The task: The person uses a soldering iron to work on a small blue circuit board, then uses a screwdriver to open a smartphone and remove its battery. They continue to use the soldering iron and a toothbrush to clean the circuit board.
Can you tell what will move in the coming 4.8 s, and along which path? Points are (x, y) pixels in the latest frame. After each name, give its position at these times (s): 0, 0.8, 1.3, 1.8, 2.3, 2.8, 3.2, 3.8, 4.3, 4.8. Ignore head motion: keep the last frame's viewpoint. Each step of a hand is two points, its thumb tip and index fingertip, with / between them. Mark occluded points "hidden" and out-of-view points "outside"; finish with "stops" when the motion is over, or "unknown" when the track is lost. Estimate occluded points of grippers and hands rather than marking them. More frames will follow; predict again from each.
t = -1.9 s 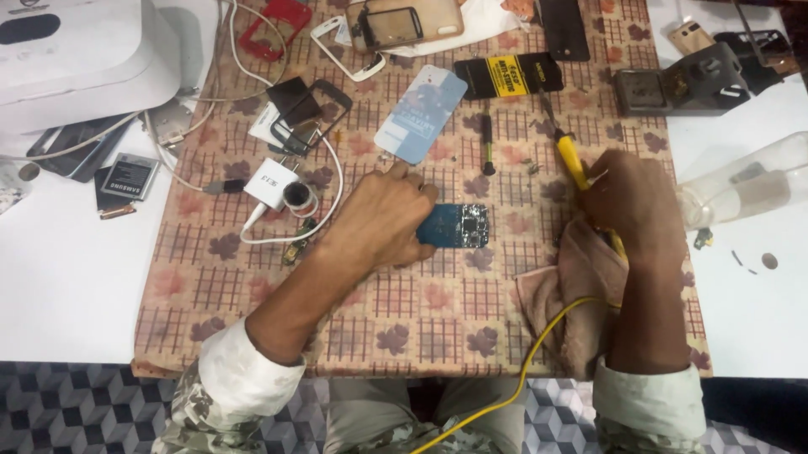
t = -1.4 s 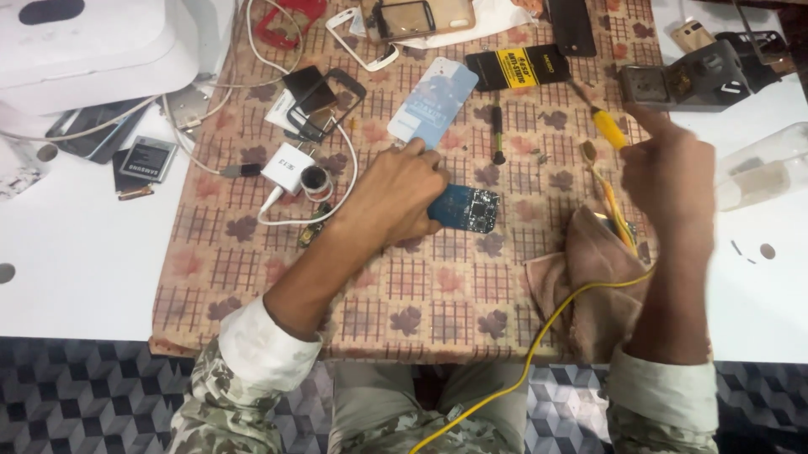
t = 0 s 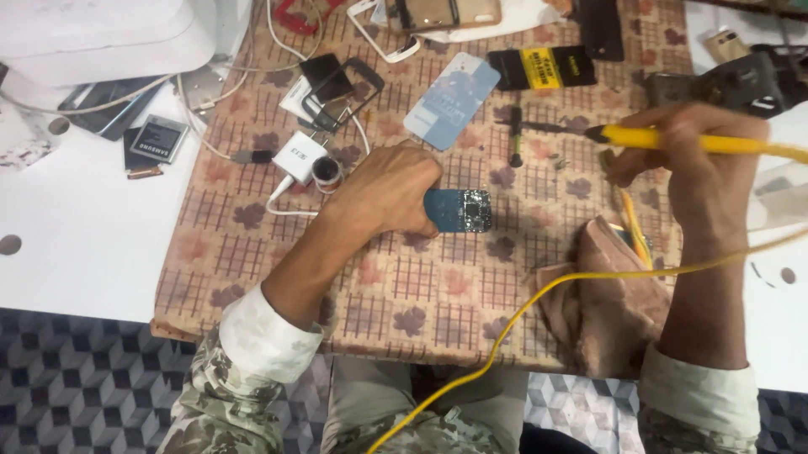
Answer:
yellow soldering iron: (656, 139) (625, 162) (614, 238) (596, 236) (601, 247) (599, 250) (591, 204) (587, 220) stops
right hand: (690, 126)/(637, 133) (619, 161)/(612, 160) (585, 211)/(588, 216) (566, 207)/(570, 216) (570, 214)/(573, 228) (566, 211)/(575, 234) (577, 201)/(566, 188) (558, 222)/(546, 209) (551, 223)/(542, 213) (561, 223)/(552, 212)

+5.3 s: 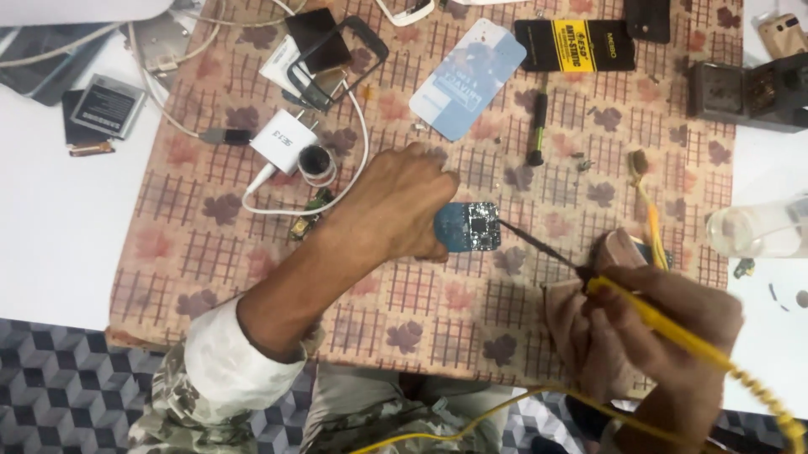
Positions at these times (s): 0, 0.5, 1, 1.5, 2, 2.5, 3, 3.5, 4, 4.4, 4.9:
small blue circuit board: (463, 227) (465, 226) (466, 227) (463, 223) (462, 226) (449, 229) (447, 240) (453, 239) (463, 239) stops
yellow soldering iron: (638, 310) (603, 337) (586, 351) (579, 339) (579, 322) (597, 329) (576, 334) (574, 344) (533, 344) (500, 339) (498, 352)
left hand: (432, 255)/(419, 205) (421, 236)/(411, 214) (424, 244)/(412, 216) (426, 243)/(413, 211) (428, 250)/(416, 214) (411, 233)/(431, 206) (414, 236)/(433, 208) (406, 228)/(423, 210) (411, 218)/(416, 218) stops
right hand: (607, 279)/(598, 272) (570, 302)/(575, 292) (554, 309)/(558, 297) (558, 311)/(560, 299) (554, 295)/(554, 283) (573, 312)/(568, 290) (547, 305)/(543, 289) (543, 310)/(544, 295) (519, 318)/(527, 308) (490, 307)/(495, 293) (488, 321)/(495, 305)

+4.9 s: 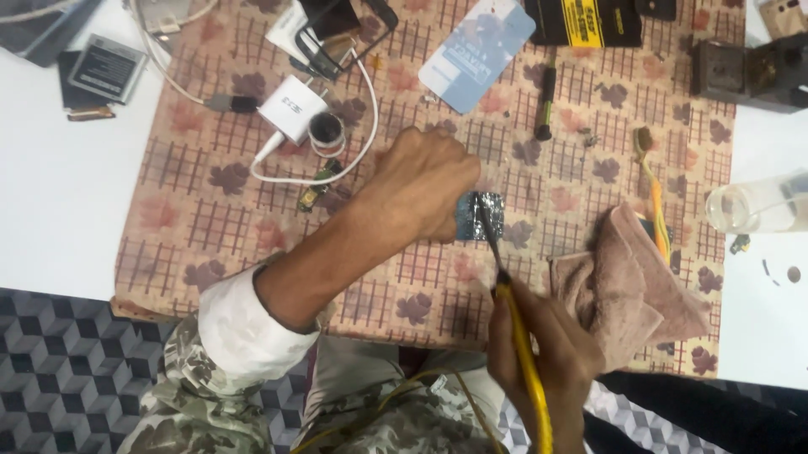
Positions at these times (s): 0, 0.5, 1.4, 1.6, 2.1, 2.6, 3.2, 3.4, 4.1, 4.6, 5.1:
yellow soldering iron: (515, 322) (514, 320) (521, 332) (518, 338) (515, 347) (522, 334) (519, 345) (517, 356) (524, 349) (519, 359) (532, 357)
left hand: (420, 196)/(422, 192) (420, 196)/(425, 191) (416, 195)/(423, 195) (419, 199)/(428, 193) (446, 208)/(425, 195) (442, 204)/(442, 189) (430, 196)/(465, 138) (437, 195)/(474, 141) (426, 201)/(458, 150) (434, 196)/(466, 139) (434, 188)/(461, 146)
right hand: (505, 293)/(512, 276) (506, 301)/(512, 286) (516, 319)/(524, 303) (511, 317)/(517, 302) (510, 312)/(518, 297) (512, 322)/(521, 306) (512, 328)/(519, 313) (510, 333)/(519, 317) (517, 331)/(528, 318) (510, 329)/(521, 316) (523, 332)/(529, 317)

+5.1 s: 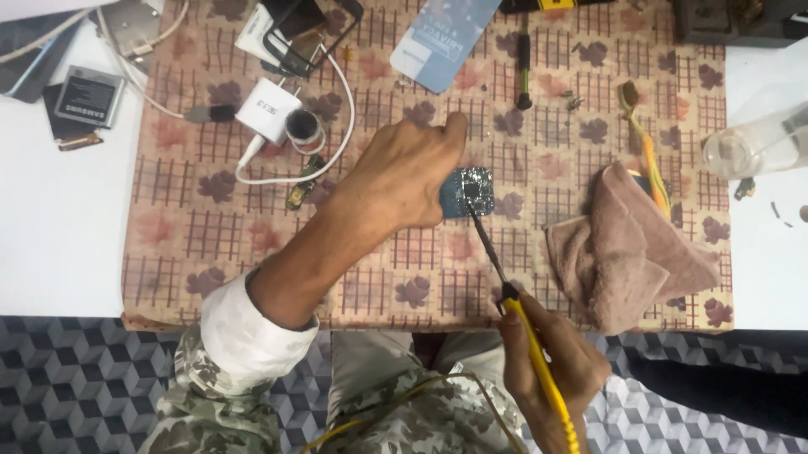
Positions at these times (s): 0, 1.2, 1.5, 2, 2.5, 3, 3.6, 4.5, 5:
yellow soldering iron: (528, 334) (567, 320) (546, 334) (531, 336) (540, 326) (537, 293) (545, 304) (539, 303) (524, 271)
right hand: (516, 310)/(522, 295) (547, 292)/(546, 276) (534, 305)/(533, 289) (520, 304)/(526, 288) (529, 302)/(534, 286) (528, 288)/(537, 269) (531, 283)/(538, 264) (525, 268)/(532, 250) (509, 269)/(516, 249)

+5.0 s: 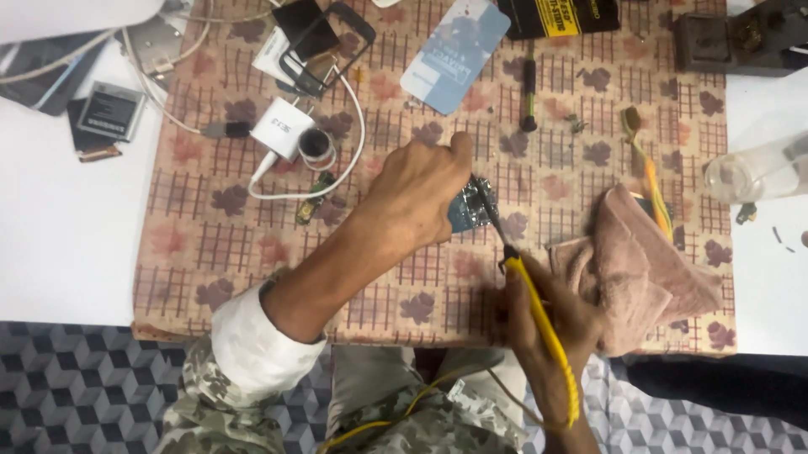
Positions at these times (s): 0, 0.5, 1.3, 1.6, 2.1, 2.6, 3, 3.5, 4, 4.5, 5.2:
yellow soldering iron: (530, 293) (525, 300) (522, 304) (525, 320) (520, 320) (511, 301) (528, 318) (512, 312) (514, 313) (507, 321) (500, 324)
left hand: (424, 201)/(446, 159) (421, 201)/(446, 151) (426, 204)/(446, 156) (421, 201)/(445, 147) (424, 202)/(445, 146) (424, 203)/(444, 145) (424, 196)/(444, 145) (425, 204)/(443, 149) (425, 204)/(444, 145) (418, 198)/(442, 140) (421, 201)/(445, 126)
right hand: (516, 290)/(522, 270) (517, 289)/(525, 271) (511, 296)/(518, 275) (511, 296)/(517, 275) (507, 297)/(513, 276) (496, 291)/(505, 271) (515, 291)/(523, 272) (501, 288)/(506, 269) (502, 292)/(509, 276) (499, 291)/(507, 275) (491, 285)/(502, 266)

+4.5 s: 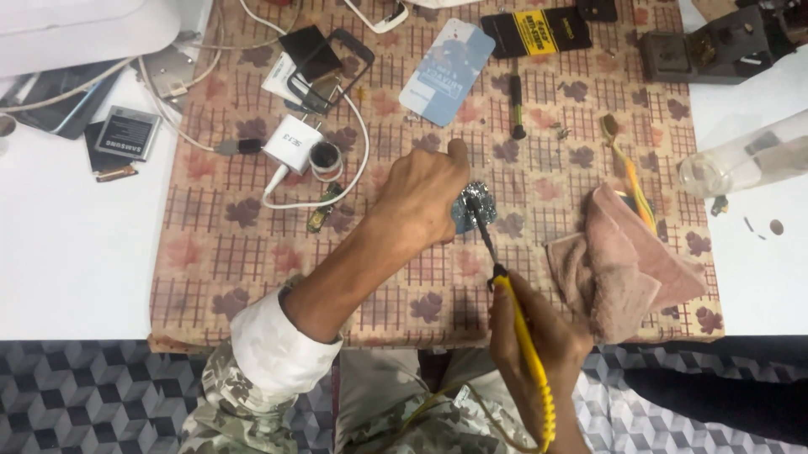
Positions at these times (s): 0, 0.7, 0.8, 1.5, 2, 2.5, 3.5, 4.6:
yellow soldering iron: (515, 310) (509, 313) (516, 301) (508, 313) (513, 299) (515, 305) (638, 232) (476, 218)
yellow and orange toothbrush: (630, 170) (630, 170) (630, 170) (630, 170) (630, 170) (630, 170) (630, 170) (641, 156)
left hand: (421, 202)/(442, 147) (424, 206)/(444, 134) (425, 205)/(444, 139) (421, 197)/(443, 138) (421, 198)/(445, 135) (419, 201)/(440, 145) (446, 241)/(435, 159) (467, 245)/(457, 178)
right hand: (505, 284)/(511, 269) (497, 278)/(506, 260) (502, 277)/(508, 260) (502, 280)/(510, 258) (506, 276)/(515, 258) (511, 271)/(512, 259) (612, 210)/(608, 204) (619, 164)/(623, 149)

